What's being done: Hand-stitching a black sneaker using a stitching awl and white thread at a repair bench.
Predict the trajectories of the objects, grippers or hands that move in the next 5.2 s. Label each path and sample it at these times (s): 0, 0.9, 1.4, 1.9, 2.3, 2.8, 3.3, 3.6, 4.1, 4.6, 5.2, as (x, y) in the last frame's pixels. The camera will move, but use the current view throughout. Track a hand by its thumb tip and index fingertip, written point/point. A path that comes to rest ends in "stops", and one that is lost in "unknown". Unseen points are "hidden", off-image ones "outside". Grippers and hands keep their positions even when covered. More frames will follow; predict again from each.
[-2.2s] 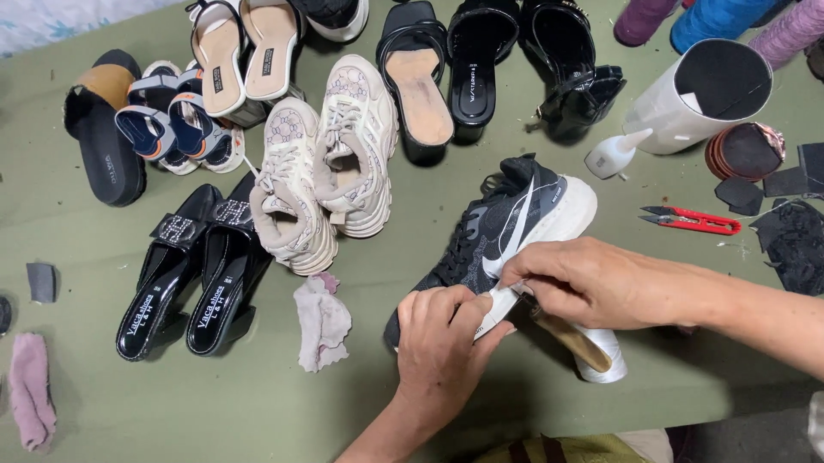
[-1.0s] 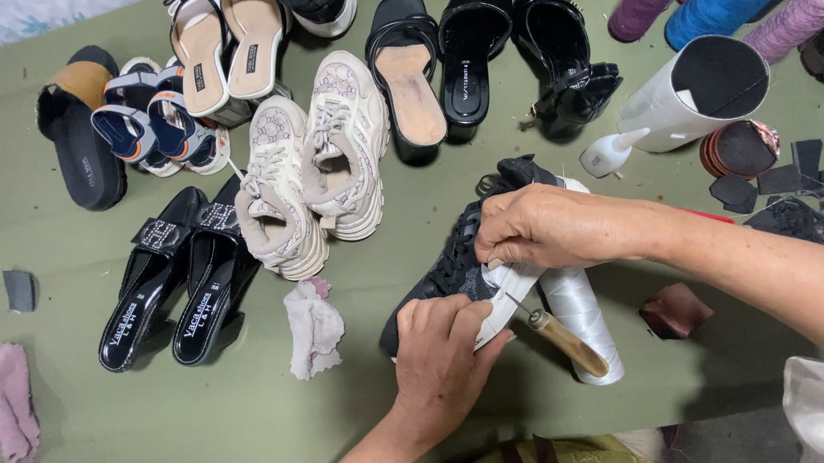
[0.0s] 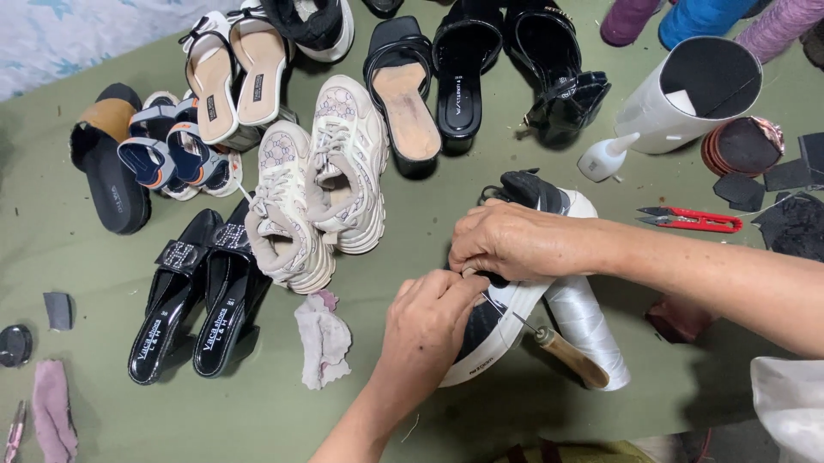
black sneaker with white sole: (496, 283) (531, 271) (517, 280) stops
strand of white thread: (465, 274) (502, 304) (492, 299) (494, 295) (497, 294) (492, 300) (495, 299) (496, 296) (499, 290) (507, 289) (494, 300)
left hand: (474, 294)/(483, 285) (499, 312)/(508, 304) (480, 301)/(484, 299) (485, 293)/(487, 288) (496, 285)/(496, 283) (476, 304)/(471, 308) (486, 300)/(482, 302) (482, 298)/(478, 298) (498, 276)/(498, 276) (505, 271)/(503, 271) (469, 296)/(467, 302)
right hand: (460, 271)/(468, 278) (510, 312)/(504, 304) (513, 305)/(505, 296) (515, 304)/(506, 296) (517, 304)/(508, 296) (518, 301)/(509, 296) (516, 304)/(506, 299) (516, 296)/(507, 292) (516, 295)/(508, 291) (524, 294)/(518, 288) (536, 305)/(530, 299)

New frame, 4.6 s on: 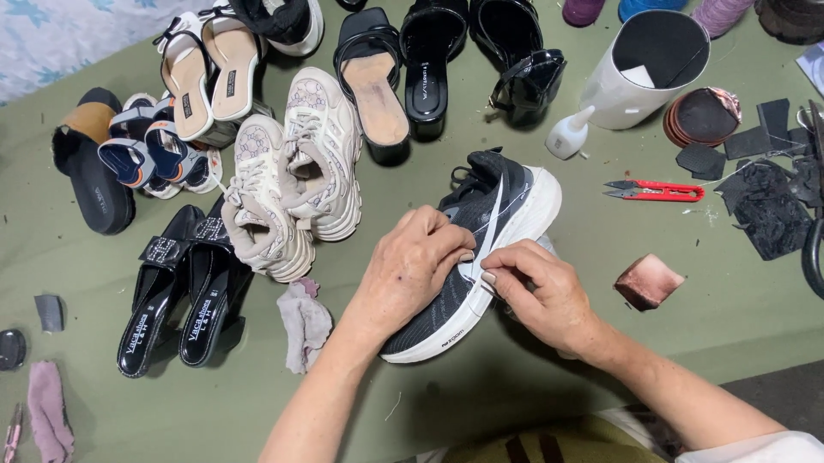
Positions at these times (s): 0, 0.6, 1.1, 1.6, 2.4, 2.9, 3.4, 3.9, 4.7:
black sneaker with white sole: (480, 250) (476, 252) (477, 253) (476, 251) (477, 253) (483, 249) (480, 253) (480, 255) (497, 245)
wooden-handled stitching awl: hidden hidden (502, 298) (504, 301) (507, 306) (511, 307) (514, 312) (515, 314) (522, 319)
strand of white thread: (474, 268) (454, 281) (457, 282) (449, 273) (469, 272) (489, 272) (469, 279) (487, 259) (487, 259)
left hand: (467, 248)/(465, 248) (435, 274)/(433, 280) (441, 269)/(444, 265) (424, 268)/(449, 247) (448, 264)/(449, 264) (459, 281)/(458, 280) (446, 283)/(447, 280) (495, 362)/(450, 284) (440, 338)/(460, 273)
right hand: (489, 270)/(483, 265) (501, 281)/(495, 276) (498, 301)/(497, 284) (487, 300)/(472, 291) (500, 317)/(497, 293) (499, 316)/(497, 294) (500, 321)/(500, 298) (503, 323)/(500, 301) (512, 323)/(512, 306)

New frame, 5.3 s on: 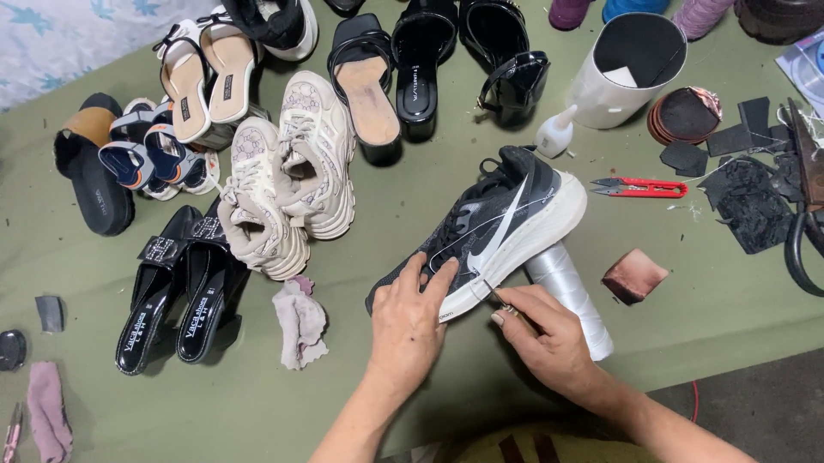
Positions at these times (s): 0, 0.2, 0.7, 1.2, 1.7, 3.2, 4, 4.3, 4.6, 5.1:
black sneaker with white sole: (489, 237) (489, 238) (489, 239) (489, 235) (489, 229) (472, 231) (466, 236) (466, 230) stops
spool of white thread: (568, 296) (568, 296) (568, 296) (568, 296) (568, 296) (583, 240) (568, 288) (539, 344) (459, 402) (445, 360)
left hand: (425, 320)/(449, 263) (421, 320)/(450, 263) (422, 317)/(449, 256) (459, 317)/(456, 254) (460, 305)/(456, 261) (432, 309)/(430, 256) (424, 307)/(416, 256) (427, 300)/(413, 255) (430, 299)/(416, 252) (431, 304)/(416, 259)
right hand: (500, 316)/(498, 294) (498, 319)/(501, 295) (500, 325)/(503, 307) (503, 321)/(501, 306) (503, 303)/(494, 285) (568, 254)/(591, 191) (552, 289)/(591, 236) (530, 352)/(542, 294) (487, 438)/(447, 386) (500, 379)/(481, 360)

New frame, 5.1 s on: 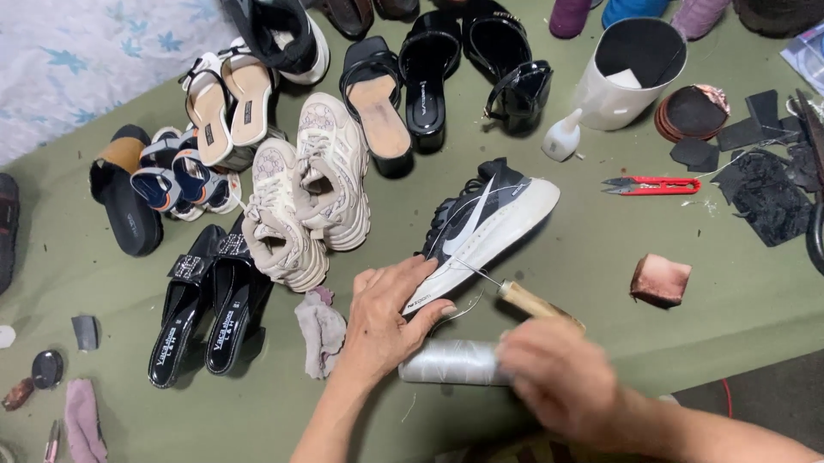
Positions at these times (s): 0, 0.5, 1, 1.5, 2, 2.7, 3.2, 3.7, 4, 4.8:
wooden-handled stitching awl: (530, 302) (512, 301) (512, 303) (507, 297) (507, 292) (502, 290) (508, 291) (510, 291) (506, 295) (492, 302)
strand of white thread: (466, 309) (453, 260) (468, 221) (454, 213) (457, 216) (457, 217) (459, 220) (466, 222) (460, 234) (449, 217)
left hand: (450, 308)/(434, 265) (428, 279)/(431, 275) (440, 231)/(443, 238) (425, 238)/(425, 240) (430, 243)/(431, 243) (434, 246)/(435, 247) (438, 230)/(442, 238) (449, 233)/(445, 237) (427, 253)/(429, 256) (466, 289)/(423, 282)
right hand: (521, 378)/(502, 360) (505, 311)/(500, 278) (500, 316)/(493, 285) (495, 308)/(485, 286) (497, 303)/(496, 270) (498, 302)/(481, 282) (493, 300)/(497, 267) (490, 300)/(496, 267) (491, 300)/(491, 270) (481, 309)/(476, 299)

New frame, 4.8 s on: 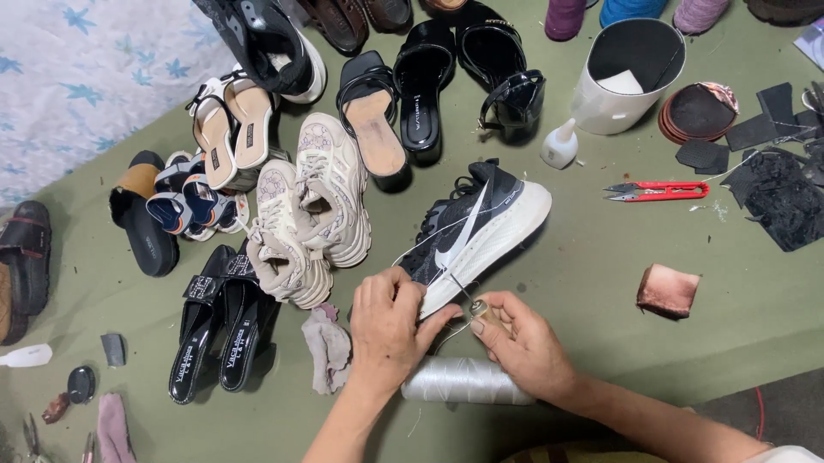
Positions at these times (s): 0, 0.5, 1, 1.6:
strand of white thread: (418, 247) (418, 246) (413, 251) (421, 276)
left hand: (456, 306)/(414, 300) (451, 301)/(414, 300) (456, 309)/(412, 299) (402, 291)/(407, 296)
right hand: (476, 322)/(473, 311) (478, 314)/(471, 307) (480, 307)/(469, 320) (485, 302)/(472, 316)

